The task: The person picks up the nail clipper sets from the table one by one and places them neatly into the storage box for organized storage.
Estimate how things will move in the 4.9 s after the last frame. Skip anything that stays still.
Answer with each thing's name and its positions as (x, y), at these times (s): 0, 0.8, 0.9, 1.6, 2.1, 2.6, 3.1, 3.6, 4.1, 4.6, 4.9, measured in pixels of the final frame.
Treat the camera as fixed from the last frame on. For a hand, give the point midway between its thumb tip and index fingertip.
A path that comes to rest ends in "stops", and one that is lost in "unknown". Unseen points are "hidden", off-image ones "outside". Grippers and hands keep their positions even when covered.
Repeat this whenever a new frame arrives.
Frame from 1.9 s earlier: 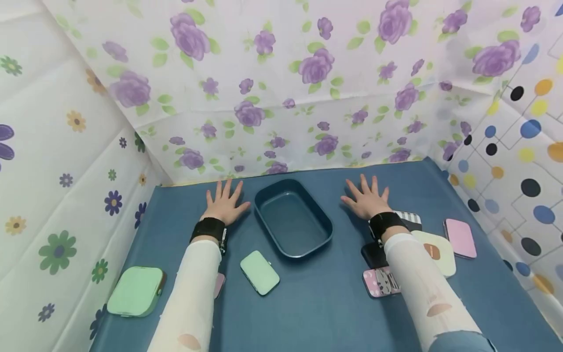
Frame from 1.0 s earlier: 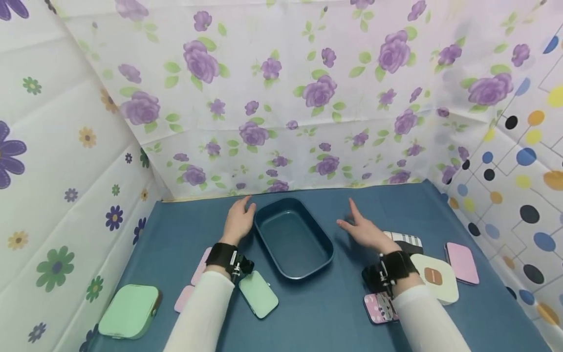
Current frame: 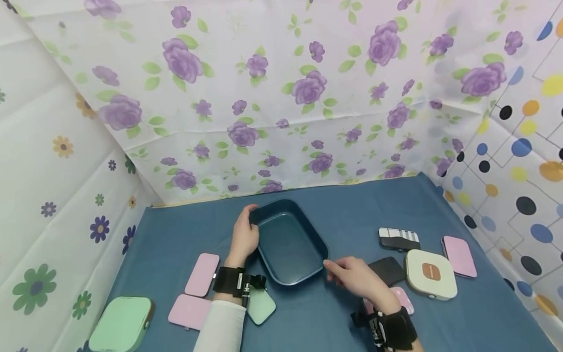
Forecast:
dark teal storage box: (289, 242) (292, 238) (294, 238) (296, 237) stops
left hand: (252, 212) (250, 217) (250, 219) (246, 242) (253, 250) stops
right hand: (322, 267) (317, 264) (322, 258) (332, 241) (337, 235) (337, 237) (338, 237) (354, 236) (416, 241) (441, 264) (433, 267)

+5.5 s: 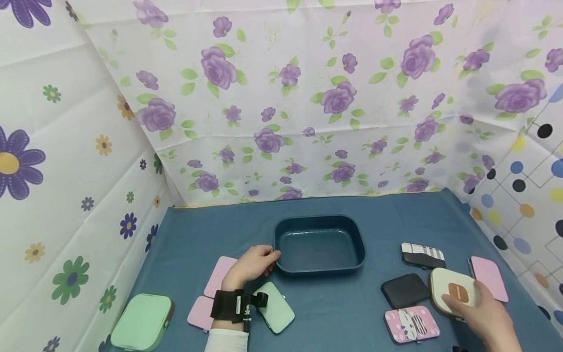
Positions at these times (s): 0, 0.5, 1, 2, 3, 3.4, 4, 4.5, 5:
cream square case with brown label: (457, 293) (457, 294) (456, 293) (456, 292) (455, 288) (469, 285) (444, 264) (396, 247) (349, 242)
right hand: (454, 288) (454, 286) (454, 285) (457, 284) (462, 277) (478, 281) (444, 255) (401, 234) (356, 227)

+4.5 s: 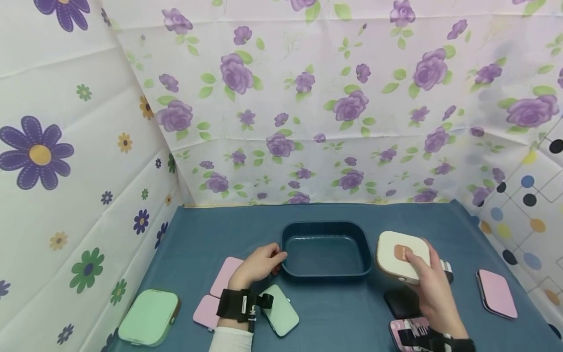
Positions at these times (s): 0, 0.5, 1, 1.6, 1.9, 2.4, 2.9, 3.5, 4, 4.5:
cream square case with brown label: (404, 255) (357, 248) (325, 240) (309, 246) (306, 248) (304, 252) (303, 255) stops
right hand: (409, 242) (363, 233) (331, 224) (313, 230) (310, 232) (307, 235) (308, 239) stops

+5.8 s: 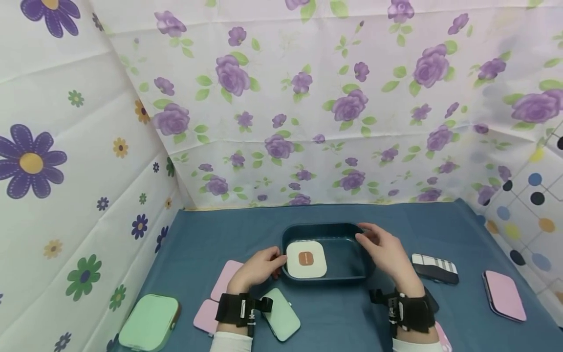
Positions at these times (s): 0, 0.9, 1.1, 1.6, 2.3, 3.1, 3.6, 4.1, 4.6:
left hand: (281, 259) (281, 259) (281, 259) (281, 260) (281, 258) (226, 263) (181, 289) (171, 297) (163, 300)
right hand: (352, 228) (364, 255) stops

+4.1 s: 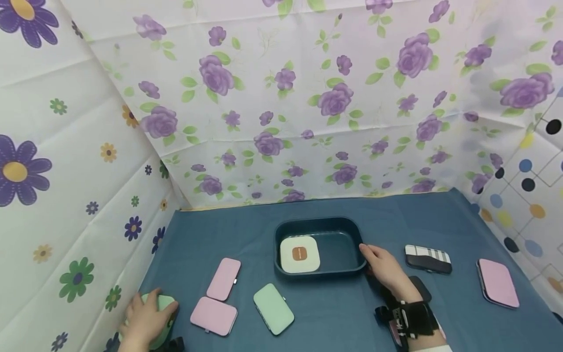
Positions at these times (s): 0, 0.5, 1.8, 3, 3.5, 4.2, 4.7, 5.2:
large mint green square case: (153, 319) (153, 321) (168, 313) (174, 285) (209, 265) (262, 248) (299, 240) (313, 236)
left hand: (168, 296) (160, 299) (161, 295) (158, 267) (194, 248) (244, 235) (278, 227) (291, 228)

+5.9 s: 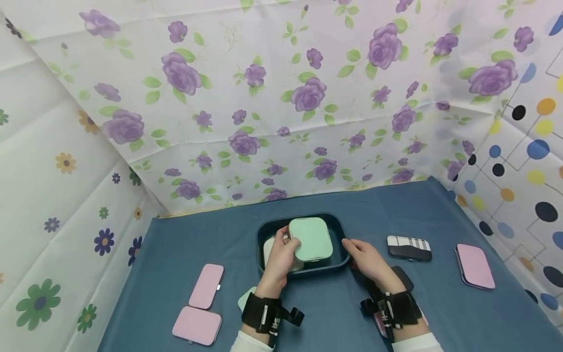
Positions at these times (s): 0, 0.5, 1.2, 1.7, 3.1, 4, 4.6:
large mint green square case: (311, 240) (317, 244) (323, 248) stops
left hand: (290, 231) (298, 231) (306, 235) (306, 240) (312, 243) (313, 241) (259, 233)

